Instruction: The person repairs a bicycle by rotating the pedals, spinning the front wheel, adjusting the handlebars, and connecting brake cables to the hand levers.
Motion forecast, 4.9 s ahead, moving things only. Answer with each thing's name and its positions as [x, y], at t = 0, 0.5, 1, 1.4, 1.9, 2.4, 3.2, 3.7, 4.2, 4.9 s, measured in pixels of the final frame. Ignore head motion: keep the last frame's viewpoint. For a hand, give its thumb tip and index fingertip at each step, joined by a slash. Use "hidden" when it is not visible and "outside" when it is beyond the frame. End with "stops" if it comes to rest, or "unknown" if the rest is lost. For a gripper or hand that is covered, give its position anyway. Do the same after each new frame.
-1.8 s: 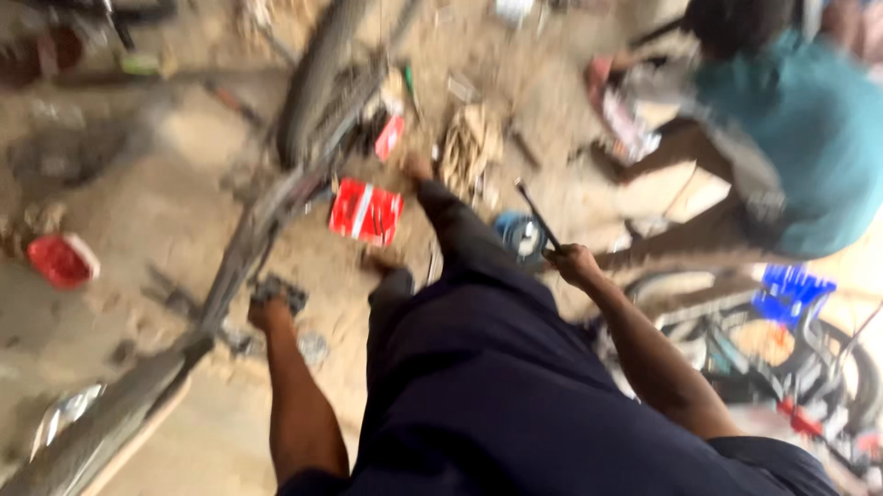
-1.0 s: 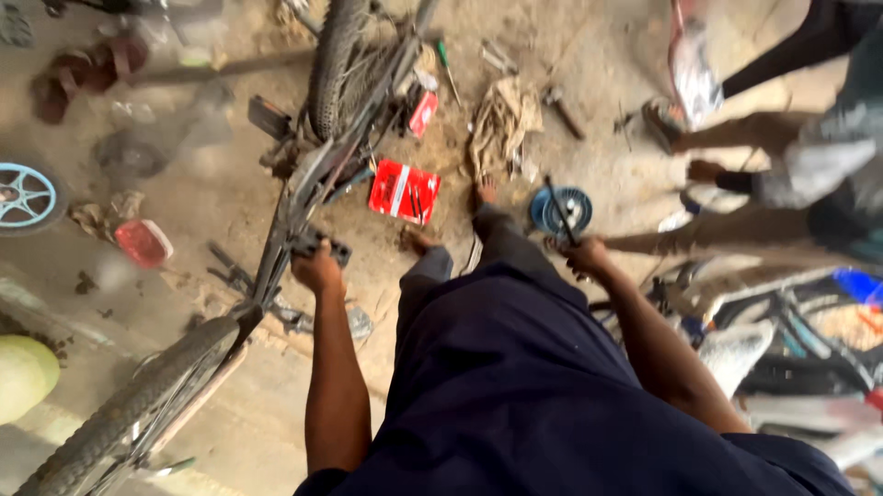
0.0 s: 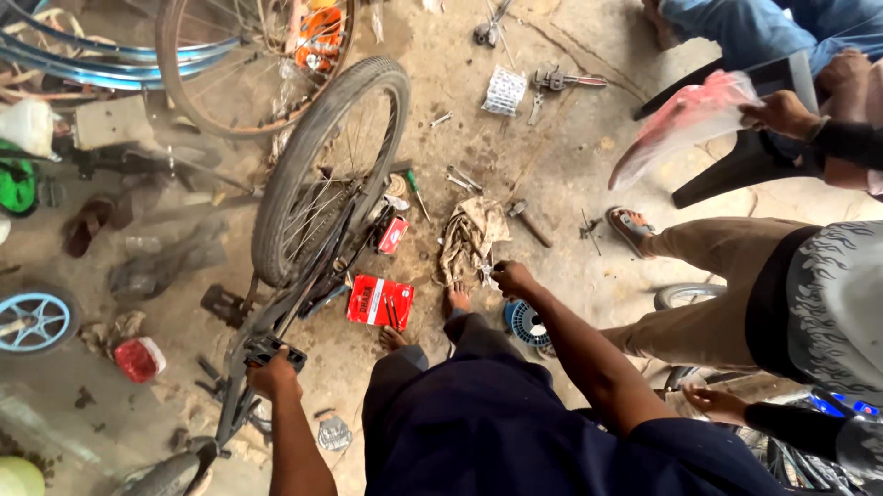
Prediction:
black bicycle pedal: [276, 354] [277, 373] [286, 382] [316, 324] [302, 315] [290, 334] hidden hidden hidden hidden
flat dark metal tool: [494, 265] [409, 258] [409, 258] [409, 258] [409, 258] hidden hidden hidden hidden hidden
left hand: [284, 343]/[265, 351] [284, 354]/[267, 366] [284, 360]/[282, 370] [319, 315]/[313, 316] [312, 303]/[296, 317] [299, 322]/[283, 333] [315, 291]/[305, 305] [370, 151]/[363, 162] unknown
right hand: [492, 272]/[493, 273] [533, 298]/[537, 299] [497, 326]/[500, 322] [522, 338]/[525, 335] [558, 306]/[557, 304] [572, 245]/[570, 247] [576, 102]/[577, 109] outside outside outside

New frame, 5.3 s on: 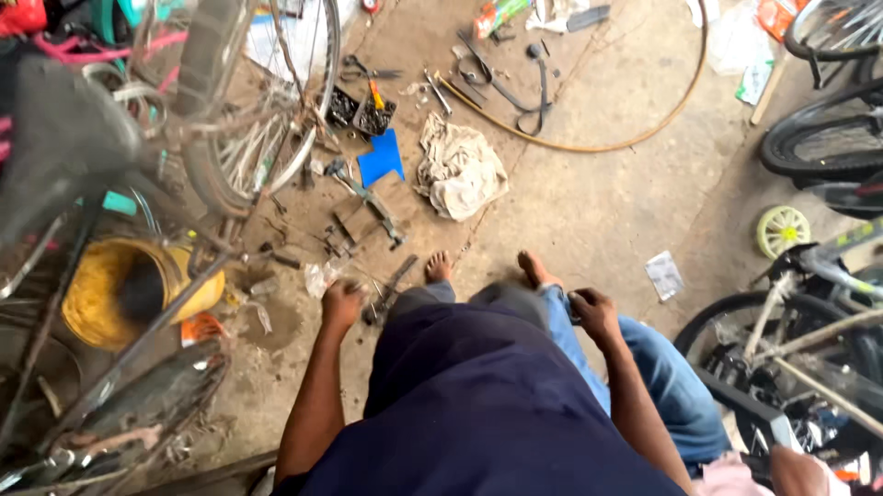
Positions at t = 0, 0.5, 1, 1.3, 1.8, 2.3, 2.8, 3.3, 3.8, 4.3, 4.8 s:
small oil bottle with red nozzle: hidden hidden hidden hidden hidden hidden hidden outside outside [373, 20] [335, 200]
left hand: [362, 288]/[354, 286] [390, 189]/[383, 192] [415, 72]/[405, 82] outside outside outside outside outside outside outside/[514, 25] [586, 158]/[598, 159]
right hand: [570, 295]/[567, 298] [616, 169]/[616, 179] outside outside outside outside outside outside outside [377, 4]/[371, 43] [342, 194]/[331, 212]

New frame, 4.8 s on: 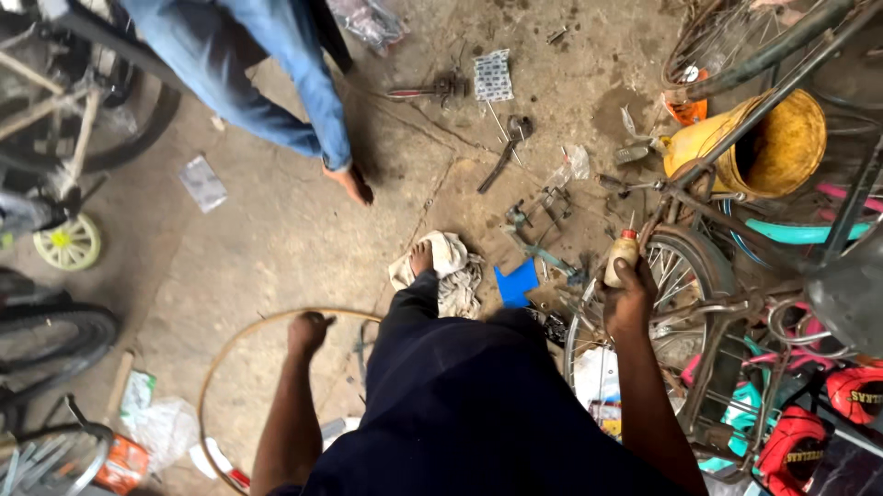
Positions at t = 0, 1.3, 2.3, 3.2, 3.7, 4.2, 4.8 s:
small oil bottle with red nozzle: [622, 259] outside outside outside outside outside outside
left hand: [342, 314]/[327, 315] outside outside outside outside outside outside
right hand: [618, 266]/[623, 247] outside outside outside outside outside outside

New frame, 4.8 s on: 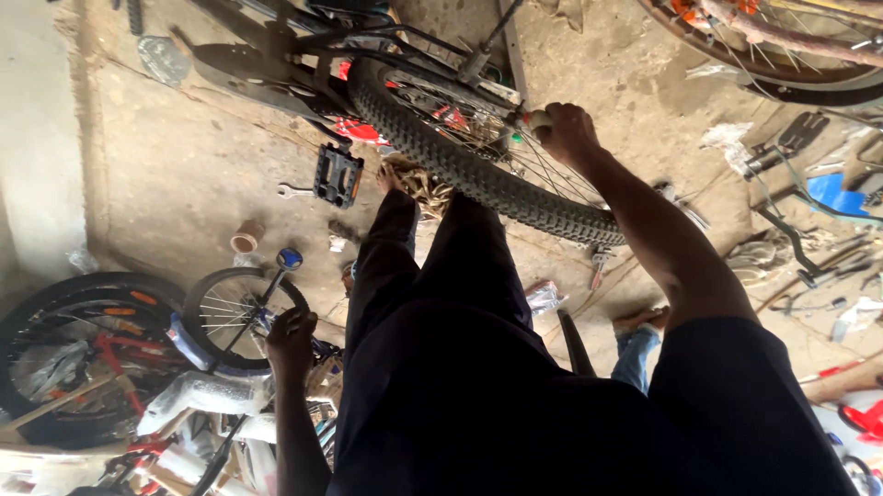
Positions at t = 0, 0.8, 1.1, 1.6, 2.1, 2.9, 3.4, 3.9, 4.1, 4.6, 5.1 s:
black bicycle pedal: [338, 176] [355, 168] [349, 168] [293, 175] [212, 155] [209, 146] [211, 149] [207, 144] [207, 148] [209, 146] [172, 117]
small oil bottle with red nozzle: [538, 121] [390, 43] [311, 15] [310, 15] [311, 10] [375, 3] outside [323, 67] [312, 64] [300, 60] [318, 89]
left hand: [314, 317]/[300, 309] [370, 191]/[341, 152] [354, 195]/[339, 155] [304, 200]/[280, 156] [242, 170]/[174, 130] [231, 159]/[164, 124] [229, 166]/[164, 122] [227, 172]/[175, 121] [225, 173]/[173, 125] [239, 169]/[186, 126] [203, 134]/[151, 100]
right hand: [538, 129]/[547, 122] [393, 66]/[396, 23] [315, 34]/outside [312, 29]/outside [312, 28]/outside [366, 12]/[384, 2] [351, 6]/outside [326, 90]/[323, 57] [316, 83]/[317, 53] [302, 64]/[314, 51] [324, 102]/[320, 71]

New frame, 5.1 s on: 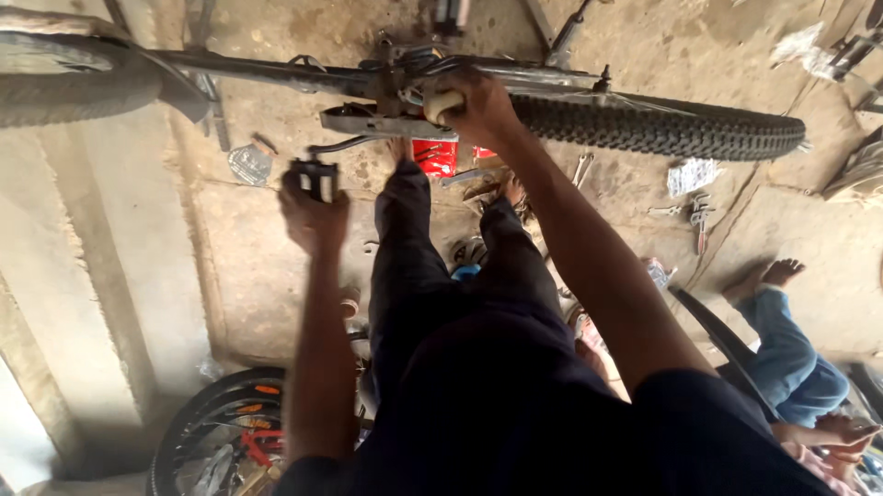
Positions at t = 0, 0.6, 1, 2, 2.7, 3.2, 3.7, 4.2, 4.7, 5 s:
black bicycle pedal: [313, 180] [305, 175] [305, 171] [303, 180] [457, 165] [336, 162] [406, 202] [436, 190] [464, 180] [462, 180]
small oil bottle with red nozzle: [441, 105] [415, 95] [411, 95] hidden hidden hidden hidden hidden hidden hidden
left hand: [342, 188]/[298, 169] [333, 187]/[283, 160] [334, 184]/[283, 153] [329, 198]/[317, 182] [470, 174]/[454, 155] [351, 154]/[350, 158] [422, 210]/[415, 195] [374, 155]/[359, 142] [468, 187]/[457, 177] [376, 143]/[369, 139]
right hand: [447, 116]/[442, 87] [418, 111]/[417, 72] [411, 110]/[412, 74] [619, 149]/[638, 147] [624, 139]/[629, 143] [620, 143]/[629, 149] [622, 139]/[626, 145] [633, 148]/[642, 152] [622, 135]/[626, 143] [622, 134]/[628, 145]

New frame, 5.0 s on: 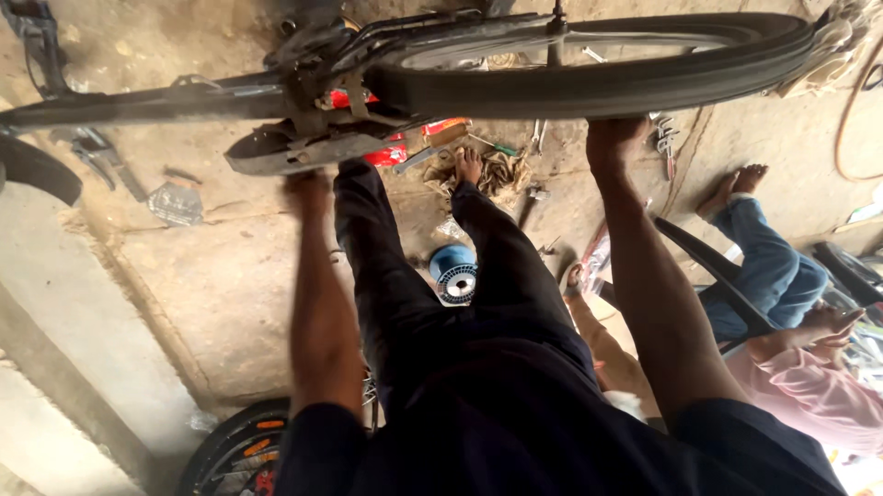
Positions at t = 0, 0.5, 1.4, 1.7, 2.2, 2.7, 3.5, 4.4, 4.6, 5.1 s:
black bicycle pedal: [427, 186] [424, 189] [425, 184] [423, 188] [420, 194] [235, 210] [286, 246] [309, 246] [345, 241] [231, 219]
left hand: [315, 157]/[306, 153] [434, 200]/[417, 187] [432, 203]/[418, 198] [321, 167]/[302, 165] [429, 201]/[413, 189] [255, 202]/[246, 191] [296, 245]/[286, 231] [323, 246]/[302, 248] [357, 245]/[333, 256] [242, 220]/[215, 212]
right hand: [600, 95]/[608, 106] [593, 94]/[606, 98] [597, 90]/[608, 91] [601, 101]/[611, 102] [597, 91]/[606, 98] [602, 95]/[613, 93] [597, 114]/[615, 95] [592, 103]/[615, 97] stops

